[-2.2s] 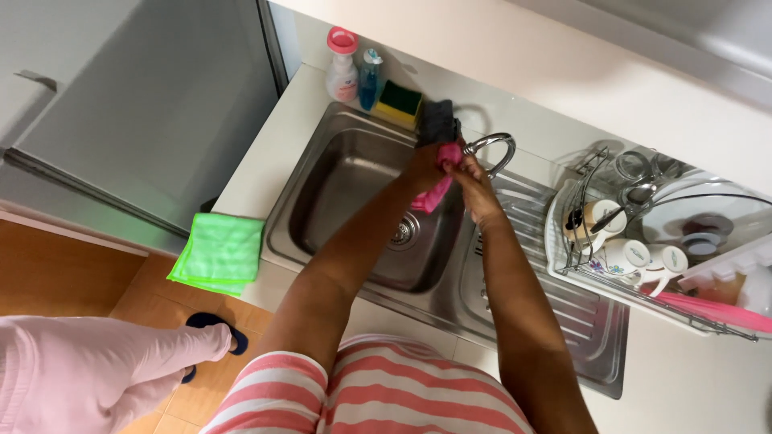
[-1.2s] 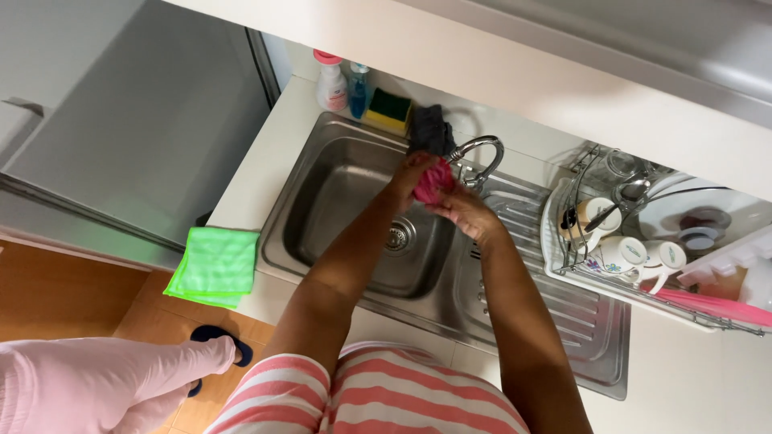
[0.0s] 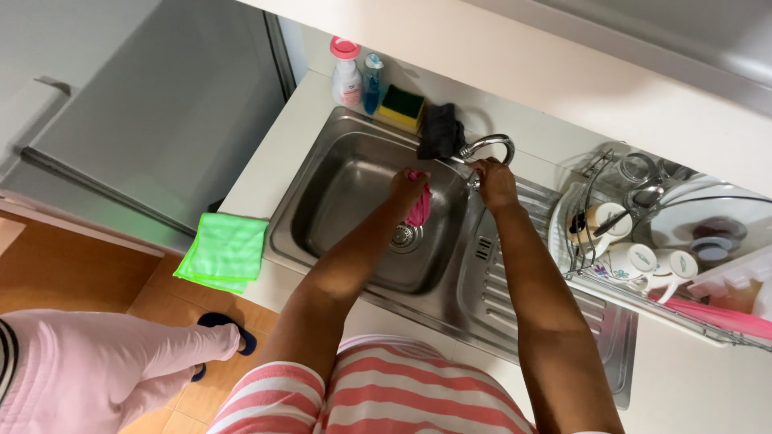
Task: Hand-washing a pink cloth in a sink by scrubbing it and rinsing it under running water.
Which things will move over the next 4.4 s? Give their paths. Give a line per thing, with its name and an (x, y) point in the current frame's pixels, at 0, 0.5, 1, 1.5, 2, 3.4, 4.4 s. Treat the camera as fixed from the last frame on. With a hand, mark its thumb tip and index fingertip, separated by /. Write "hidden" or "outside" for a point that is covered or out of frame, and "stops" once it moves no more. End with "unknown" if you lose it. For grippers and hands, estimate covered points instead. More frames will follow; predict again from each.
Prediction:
pink striped cloth: (419, 205) (418, 207) (419, 200) (424, 195) (420, 202) (441, 195) (430, 199)
chrome faucet handle: (464, 164) (468, 169) (473, 176) stops
left hand: (427, 172)/(423, 178) (423, 177)/(420, 181) (407, 174)/(403, 174) (431, 181)/(426, 176) (428, 184)/(420, 178) (465, 171)/(464, 170) (402, 162)/(420, 175)
right hand: (479, 169)/(470, 169) (472, 181)/(462, 163) (428, 186)/(429, 179) (438, 190)/(438, 182) (475, 168)/(475, 160) (429, 199)/(425, 189) (427, 202)/(440, 195)

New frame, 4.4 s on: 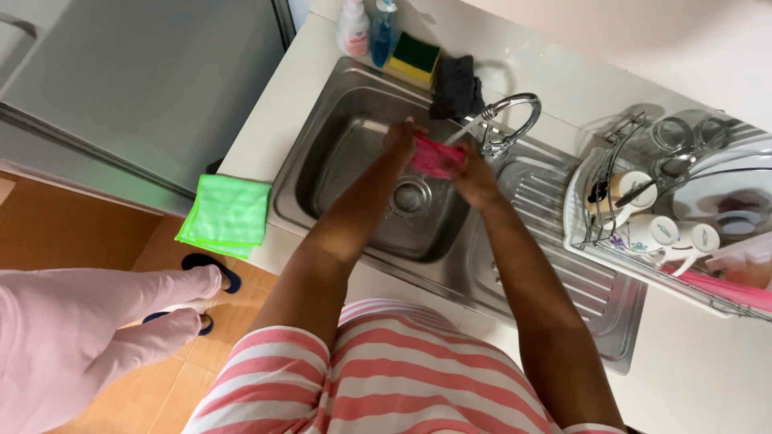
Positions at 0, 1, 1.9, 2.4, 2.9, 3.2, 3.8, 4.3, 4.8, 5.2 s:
pink striped cloth: (438, 158) (463, 167) (433, 158) (443, 163) (446, 156) (453, 163) (456, 159) (444, 167) (466, 146) (444, 154)
left hand: (410, 117)/(428, 132) (480, 137)/(482, 120) (448, 119)/(447, 110) (458, 142)/(455, 130) (445, 139)/(431, 131) (440, 128)/(448, 145) (475, 125)/(468, 158) (435, 119)/(442, 140) (478, 143)/(475, 121) (455, 146)/(449, 128)
right hand: (436, 162)/(449, 155) (491, 123)/(483, 123) (455, 161)/(461, 155) (466, 152)/(469, 127) (450, 155)/(457, 145) (462, 175)/(461, 147) (427, 174)/(432, 171) (421, 185)/(440, 152) (497, 146)/(488, 127) (488, 164)/(490, 137)

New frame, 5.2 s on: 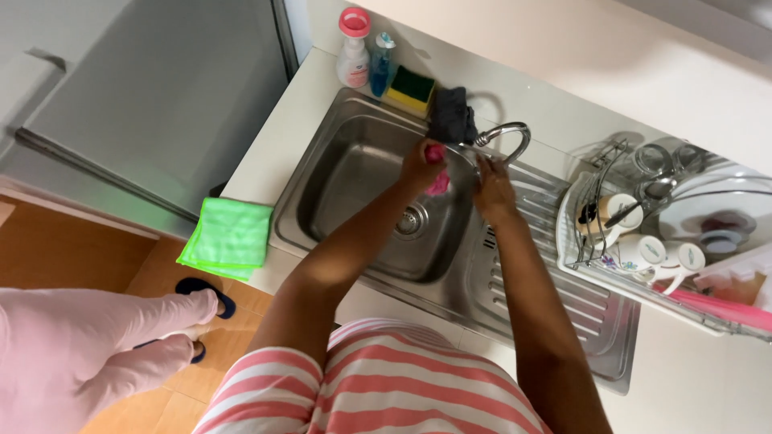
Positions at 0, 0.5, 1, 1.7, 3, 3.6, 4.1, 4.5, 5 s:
pink striped cloth: (437, 171) (452, 207) (433, 206) (412, 195) (429, 201) (439, 201) (449, 212) (440, 205) (433, 198)
left hand: (447, 163)/(441, 147) (466, 209)/(479, 205) (458, 171)/(450, 197) (390, 157)/(404, 169) (408, 167)/(409, 169) (409, 174)/(427, 185) (430, 182)/(439, 202) (460, 171)/(450, 194) (443, 183)/(432, 183)
right hand: (478, 179)/(479, 154) (426, 218)/(424, 197) (395, 218)/(407, 194) (424, 213)/(432, 182) (433, 200)/(441, 174) (451, 204)/(460, 189) (465, 192)/(458, 193) (394, 249)/(402, 249) (453, 213)/(452, 185)

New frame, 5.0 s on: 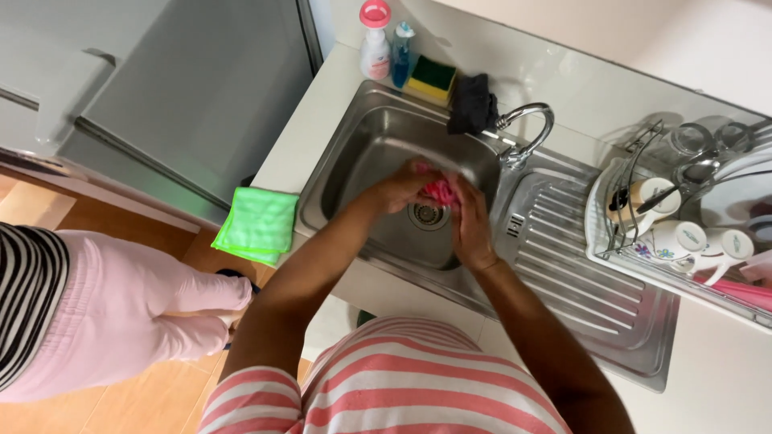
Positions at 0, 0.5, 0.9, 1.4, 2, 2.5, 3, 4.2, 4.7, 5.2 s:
pink striped cloth: (439, 190) (443, 193) (434, 187) (442, 196) (443, 185) (452, 203) (447, 187) (458, 185) (436, 181) (446, 198)
left hand: (450, 176)/(440, 176) (451, 195)/(461, 189) (392, 157)/(406, 177) (479, 161)/(461, 182) (464, 176)/(462, 180) (469, 212)/(469, 206) (456, 168)/(442, 151) (479, 159)/(476, 191) (450, 186)/(451, 172) (447, 186)/(457, 179)
right hand: (458, 204)/(456, 176) (455, 156)/(440, 167) (465, 162)/(462, 148) (397, 228)/(420, 227) (443, 199)/(414, 192) (489, 166)/(467, 200) (462, 174)/(453, 164) (433, 222)/(414, 213) (493, 177)/(469, 165) (473, 177)/(472, 164)

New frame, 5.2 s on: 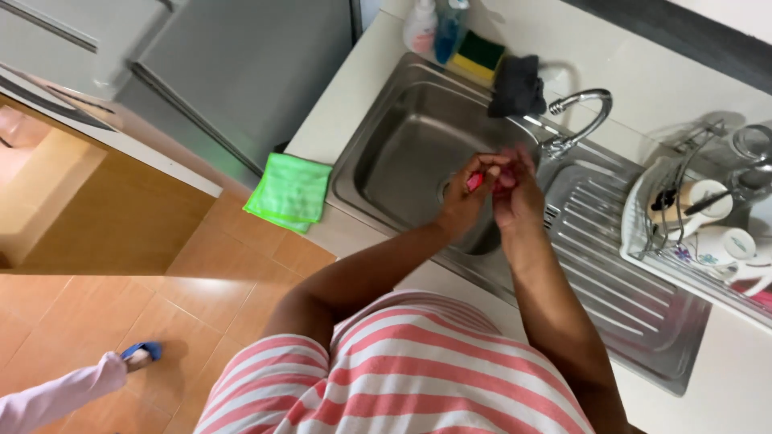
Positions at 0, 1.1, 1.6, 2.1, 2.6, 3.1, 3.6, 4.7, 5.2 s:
pink striped cloth: (489, 181) hidden hidden hidden hidden (491, 176) (499, 166) (489, 169) (504, 159)
left hand: (497, 167)/(508, 161) (552, 145)/(530, 168) (525, 160)/(509, 183) (515, 170)/(504, 185) (489, 138)/(489, 145) (499, 165)/(485, 150) (450, 145)/(448, 144) (427, 133)/(432, 129) (437, 88)/(437, 80)
right hand: (517, 162)/(518, 148) (442, 195)/(448, 185) (431, 211)/(435, 194) (416, 224)/(416, 202) (448, 202)/(448, 186) (512, 167)/(497, 222) (538, 169)/(531, 154) (550, 160)/(546, 142) (594, 134)/(589, 146)

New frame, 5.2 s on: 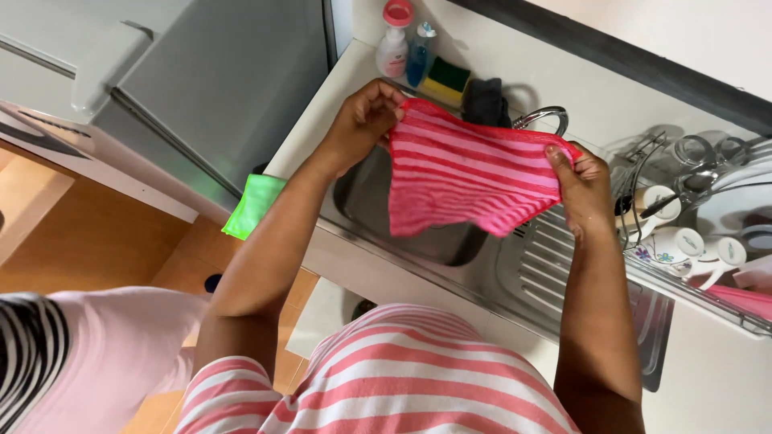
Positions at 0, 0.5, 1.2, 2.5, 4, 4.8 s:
pink striped cloth: (470, 172) (466, 162) (452, 199) (388, 171) (450, 155) (467, 155)
left hand: (406, 109)/(406, 102) (391, 82)/(416, 74) (384, 143)/(408, 142) (387, 154)/(414, 165) (353, 100)/(374, 95) (465, 154)/(491, 155)
right hand: (548, 147)/(545, 158) (541, 117)/(529, 123) (491, 188)/(499, 184) (477, 177)/(469, 154) (544, 133)/(548, 110) (471, 162)/(471, 125)

